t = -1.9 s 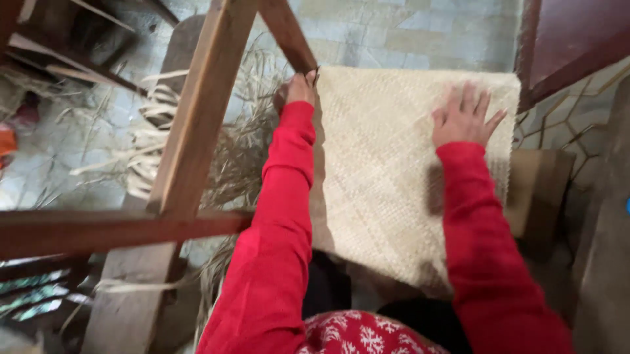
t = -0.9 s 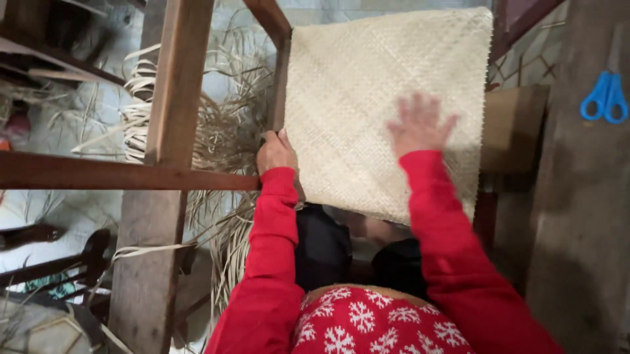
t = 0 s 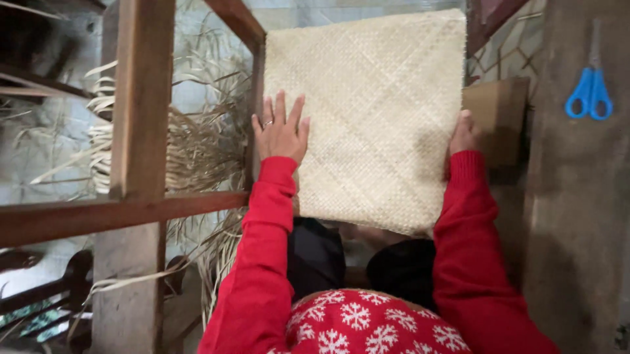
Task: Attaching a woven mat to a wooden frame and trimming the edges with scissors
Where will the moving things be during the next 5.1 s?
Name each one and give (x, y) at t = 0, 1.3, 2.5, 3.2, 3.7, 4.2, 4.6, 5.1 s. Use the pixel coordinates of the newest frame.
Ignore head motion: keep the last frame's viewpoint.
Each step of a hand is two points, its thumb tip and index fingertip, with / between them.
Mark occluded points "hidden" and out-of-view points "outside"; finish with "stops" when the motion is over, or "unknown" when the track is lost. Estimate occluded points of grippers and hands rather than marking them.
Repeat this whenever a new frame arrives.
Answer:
square woven straw mat: (366, 123) (357, 125) (360, 132) (362, 137) (364, 125) (369, 120) stops
left hand: (307, 121)/(301, 98) (316, 221)/(330, 174) (335, 217)/(347, 198) (335, 252)/(360, 210) (342, 216)/(375, 203) (337, 217)/(367, 180) (337, 224)/(363, 181) (340, 219)/(364, 181)
right hand: (465, 110)/(459, 119) (413, 115)/(437, 92) (390, 223)/(386, 206) (362, 169)/(366, 144) (339, 63)/(340, 41) (341, 25)/(351, 34) (324, 33)/(331, 31) (317, 25)/(329, 35)

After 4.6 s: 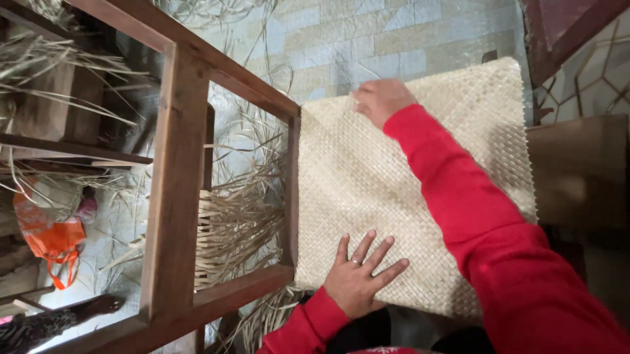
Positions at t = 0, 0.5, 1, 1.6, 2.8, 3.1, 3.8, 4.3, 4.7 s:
left hand: (381, 307)/(406, 263) (384, 301)/(408, 262) (382, 197)/(371, 152) (342, 119)/(329, 100) (361, 88)/(350, 100) (363, 94)/(362, 91) (387, 90)/(387, 86) (349, 91)/(343, 99) (343, 94)/(334, 105)
right hand: (354, 103)/(362, 99) (347, 95)/(361, 101) (443, 76)/(453, 63) (458, 67)/(467, 75) (423, 76)/(434, 76) (417, 85)/(421, 81) (405, 89)/(408, 78) (451, 86)/(465, 74) (474, 78)/(485, 79)

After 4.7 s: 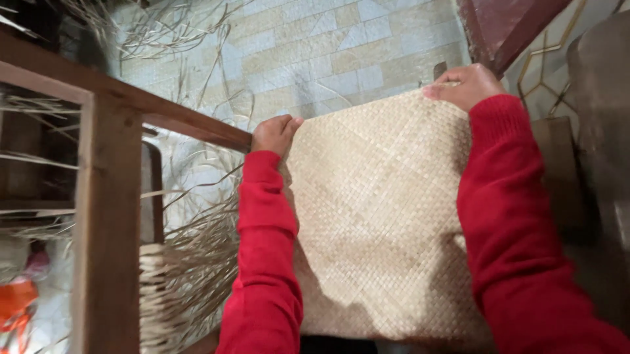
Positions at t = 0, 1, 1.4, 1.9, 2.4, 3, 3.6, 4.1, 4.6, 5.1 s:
square woven straw mat: (374, 211) (383, 220) (383, 223) (374, 210) (382, 216) (381, 218) (380, 214) (379, 211) (392, 241) (392, 243)
left hand: (300, 118)/(293, 130) (340, 338)/(332, 283) (337, 326)/(324, 287) (331, 324)/(323, 280) (330, 322)/(324, 281) (384, 339)/(380, 287) (322, 134)/(304, 113) (298, 109)/(282, 125) (254, 302)/(263, 280) outside/(277, 349)
right hand: (425, 94)/(435, 93) (369, 345)/(352, 294) (364, 335)/(352, 307) (450, 336)/(448, 292) (464, 328)/(458, 304) (450, 281)/(469, 241) (443, 285)/(467, 240) (445, 283)/(491, 233) (467, 273)/(516, 238) (486, 285)/(504, 249)

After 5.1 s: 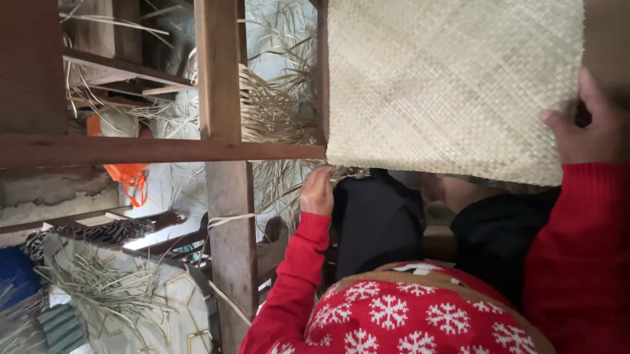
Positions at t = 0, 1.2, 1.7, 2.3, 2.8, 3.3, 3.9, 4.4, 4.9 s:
square woven straw mat: (453, 69) (438, 58) (439, 55) (448, 51) (438, 53) (443, 45) (439, 44) (441, 52) (436, 43)
left hand: (324, 176)/(332, 169) (377, 88)/(366, 65) (401, 69)/(394, 45) (372, 61)/(364, 40) (360, 58)/(346, 38) (379, 57)/(370, 36) (434, 182)/(457, 118) (427, 179)/(461, 128) (443, 174)/(462, 130)
right hand: (545, 115)/(580, 70) (506, 114)/(547, 68) (512, 114)/(554, 67) (428, 71)/(436, 45) (520, 38)/outside (468, 47)/(491, 10) (509, 23)/outside (440, 75)/(428, 53) (399, 3)/outside

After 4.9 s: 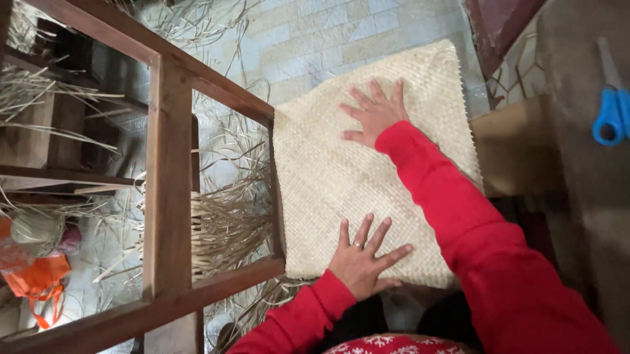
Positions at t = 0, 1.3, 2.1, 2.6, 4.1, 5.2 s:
square woven straw mat: (376, 169) (379, 179) (383, 173) (383, 172) (389, 172) (388, 169)
left hand: (401, 285)/(411, 247) (388, 265)/(411, 241) (381, 208)/(371, 177) (394, 284)/(398, 233) (317, 195)/(315, 196) (348, 217)/(322, 192)
right hand: (340, 136)/(341, 105) (390, 61)/(412, 70) (347, 156)/(337, 133) (345, 158)/(338, 130) stops

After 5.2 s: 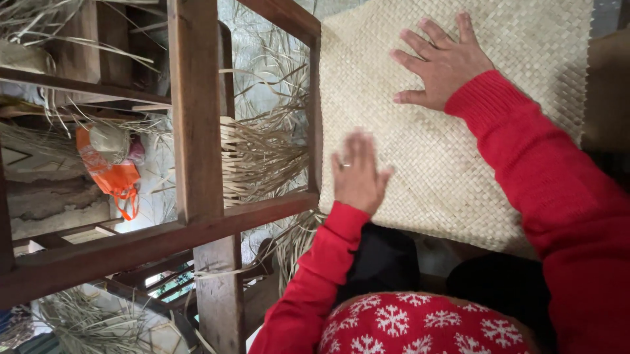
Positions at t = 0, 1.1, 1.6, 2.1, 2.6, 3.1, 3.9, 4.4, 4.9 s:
square woven straw mat: (449, 113) (439, 116) (429, 122) (429, 119) (429, 117) (432, 115) (435, 105) stops
left hand: (389, 166)/(364, 134) (355, 141)/(333, 120) (399, 179)/(390, 138) (427, 236)/(450, 193) (428, 236)/(452, 197) (426, 234)/(458, 209) (441, 240)/(455, 194) (433, 248)/(457, 197) (448, 224)/(459, 155)
right hand: (394, 99)/(395, 52) (422, 136)/(417, 105) (532, 105)/(570, 63) (488, 124)/(510, 88) (459, 89)/(468, 58) (393, 70)/(391, 40) outside/(416, 7) outside/(422, 11) outside/(423, 7)

